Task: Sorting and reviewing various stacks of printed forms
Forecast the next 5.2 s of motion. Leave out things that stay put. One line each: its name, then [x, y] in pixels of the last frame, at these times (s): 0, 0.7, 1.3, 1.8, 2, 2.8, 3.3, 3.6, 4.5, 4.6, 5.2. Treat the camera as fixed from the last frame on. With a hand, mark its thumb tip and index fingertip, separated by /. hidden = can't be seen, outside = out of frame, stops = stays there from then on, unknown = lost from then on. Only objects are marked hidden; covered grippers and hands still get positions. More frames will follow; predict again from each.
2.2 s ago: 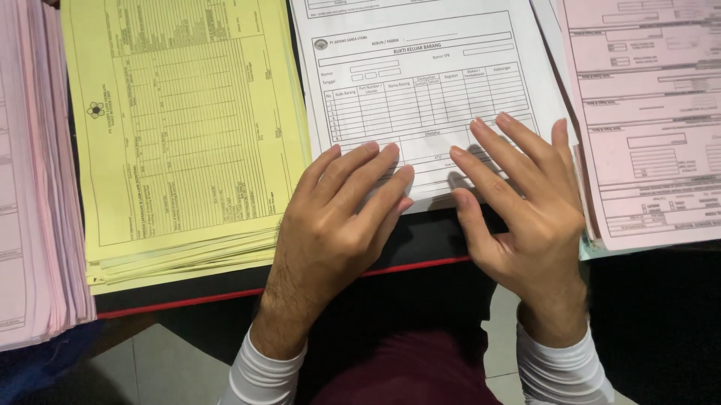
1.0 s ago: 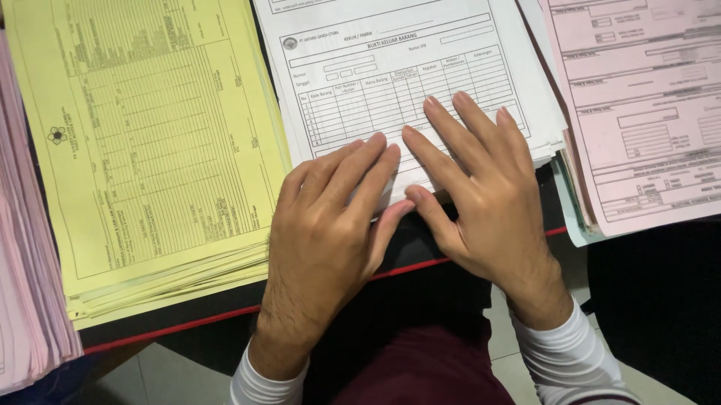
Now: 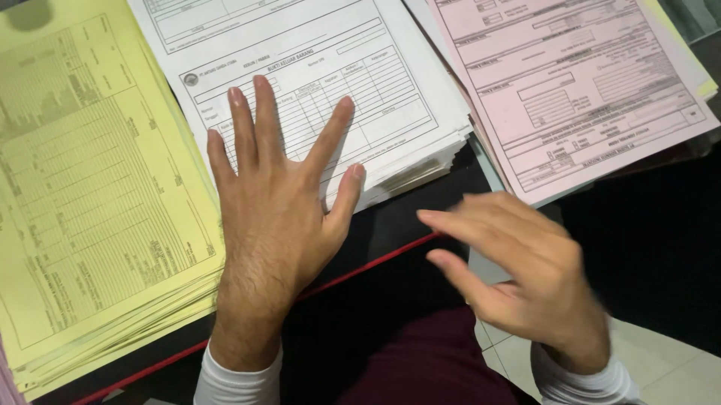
pink form with dense printed sections: [563, 70] [563, 70] [549, 62] [552, 75] [523, 80] [282, 152] [267, 137] [251, 139] [188, 223] [168, 228] [1, 331]
left hand: [357, 167]/[342, 95] [577, 177]/[572, 107] [555, 127]/[584, 109] [637, 162]/[635, 162] [603, 172]/[584, 196] [201, 294]/[215, 304] [285, 308]/[235, 273] [215, 314]/[219, 311] [161, 344]/[31, 326] [133, 341]/outside outside
right hand: [432, 245]/[425, 213] [605, 152]/[600, 128] [634, 146]/[618, 136] [633, 153]/[626, 170] [600, 166]/[606, 183] [399, 203]/[395, 220] [324, 267]/[277, 255] [320, 265]/[273, 250] [264, 324]/[259, 331] [281, 310]/[272, 316] [163, 321]/[162, 341]

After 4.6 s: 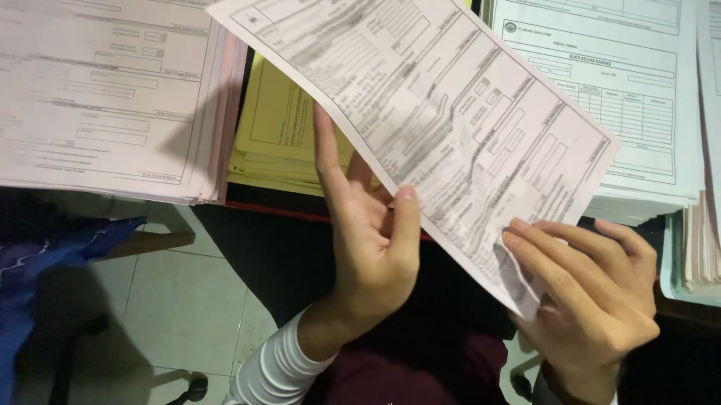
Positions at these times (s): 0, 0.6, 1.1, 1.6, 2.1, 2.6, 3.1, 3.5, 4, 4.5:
pink form with dense printed sections: [437, 124] [285, 121] [97, 74] [5, 58] [1, 49] [4, 51] [4, 52] [41, 48] [78, 76] [78, 76]
left hand: [405, 189]/[318, 110] [188, 129]/[33, 38] [156, 279]/[102, 208] [4, 170]/[15, 172] outside/[1, 158] outside/[13, 163] [23, 182]/[34, 150] [109, 116]/[102, 62] [192, 134]/[121, 26] [181, 133]/[191, 82]
right hand: [522, 238]/[506, 239] [436, 188]/[425, 202] [216, 180]/[201, 194] [89, 174]/[73, 178] [93, 167]/[75, 173] [95, 172]/[72, 176] [97, 179]/[83, 176] [102, 182]/[116, 190] [182, 229]/[138, 199] [474, 222]/[502, 246]

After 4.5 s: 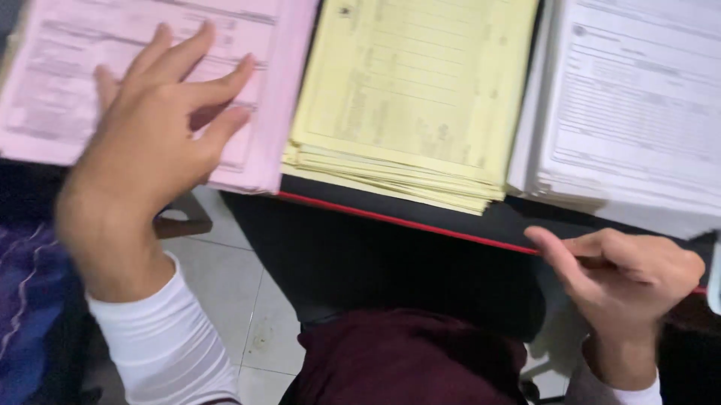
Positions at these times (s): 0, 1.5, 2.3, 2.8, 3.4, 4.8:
white warehouse material request form: hidden outside outside outside [720, 26] [695, 35]
left hand: [244, 117]/[256, 64] outside outside outside/[699, 207] [601, 138]/[616, 143] [618, 189]/[637, 113]
right hand: [531, 220]/[561, 245] outside outside outside outside [659, 159]/[665, 131]

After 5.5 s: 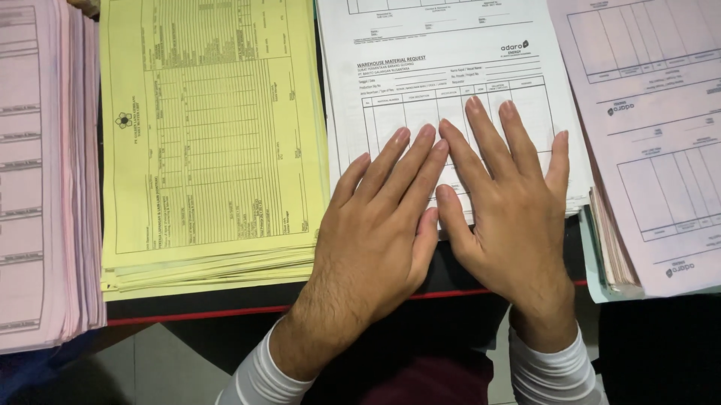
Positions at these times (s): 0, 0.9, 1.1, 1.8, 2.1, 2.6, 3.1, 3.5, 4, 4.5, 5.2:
pink warehouse material request form: [653, 107] [653, 107] [653, 107] [687, 145] [677, 155] [623, 162] [428, 160] [280, 201] [215, 267] [176, 248] outside
left hand: [432, 209]/[445, 144] [424, 195]/[426, 156] [428, 193]/[430, 157] [632, 272]/[676, 245] [716, 280]/[717, 290] [555, 283]/[520, 199] [427, 265]/[400, 217] [179, 270]/[185, 234] [30, 346]/[69, 335] outside outside
right hand: [444, 187]/[443, 125] [576, 280]/[579, 263] [648, 287]/[647, 254] outside/[706, 278] [714, 308]/[711, 306] [701, 335]/[689, 352] [327, 401]/[340, 342] [422, 291]/[458, 213] [251, 290]/[233, 231] [135, 250]/[154, 191] outside

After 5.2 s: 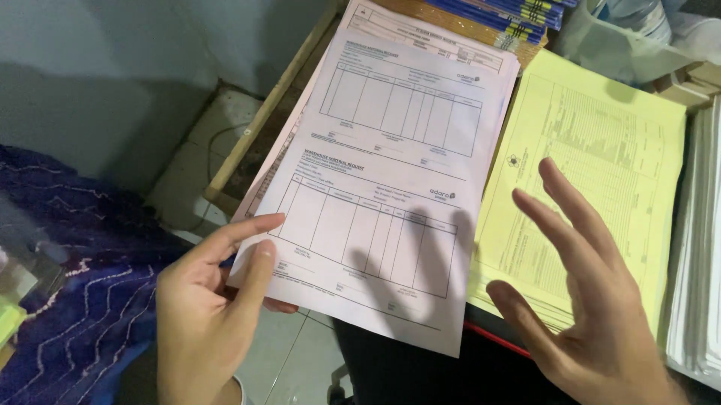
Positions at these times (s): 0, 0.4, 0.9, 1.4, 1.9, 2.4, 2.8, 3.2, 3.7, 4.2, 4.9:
pink warehouse material request form: [381, 180] [374, 158] [380, 144] [380, 142] [380, 139] [379, 153] stops
left hand: [268, 246]/[282, 222] [268, 210]/[285, 188] [331, 189]/[297, 141] [396, 205]/[376, 140] [393, 211]/[376, 154] [426, 235]/[372, 125] [395, 200]/[378, 130] [430, 208]/[391, 131] [508, 254]/[503, 175] [559, 313]/[550, 243] [525, 286]/[538, 247]
right hand: [494, 292]/[517, 193] [440, 275]/[426, 182] [399, 196]/[392, 119] [398, 189]/[392, 120] [381, 146]/[367, 87] [389, 115]/[381, 52] [402, 180]/[383, 108] [457, 277]/[432, 202] [583, 352]/[585, 277] outside/[706, 391] outside/[692, 362]

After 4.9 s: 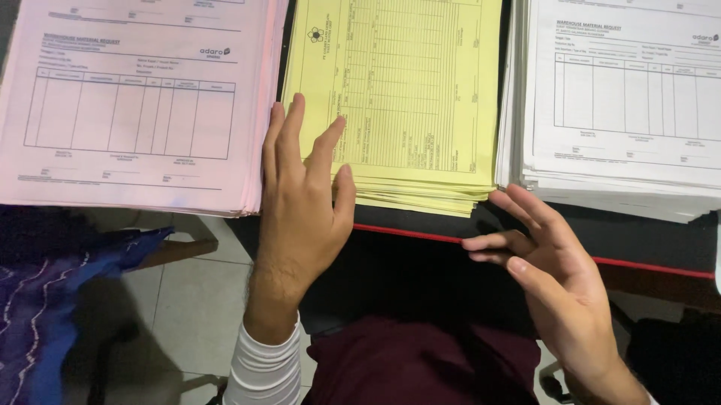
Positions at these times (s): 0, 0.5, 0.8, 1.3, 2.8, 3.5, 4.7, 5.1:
yellow form with flower logo: hidden hidden hidden outside outside outside [533, 97] [442, 97]
left hand: [340, 164]/[341, 119] [309, 170]/[349, 121] [388, 152]/[379, 109] [436, 165]/[430, 91] [719, 242]/outside outside [660, 266]/[662, 250] [538, 239]/[544, 229]
right hand: [516, 261]/[513, 189] [504, 254]/[535, 199] [420, 228]/[417, 193] [429, 241]/[425, 202] outside outside [700, 221]/[680, 221] [569, 208]/[552, 209]

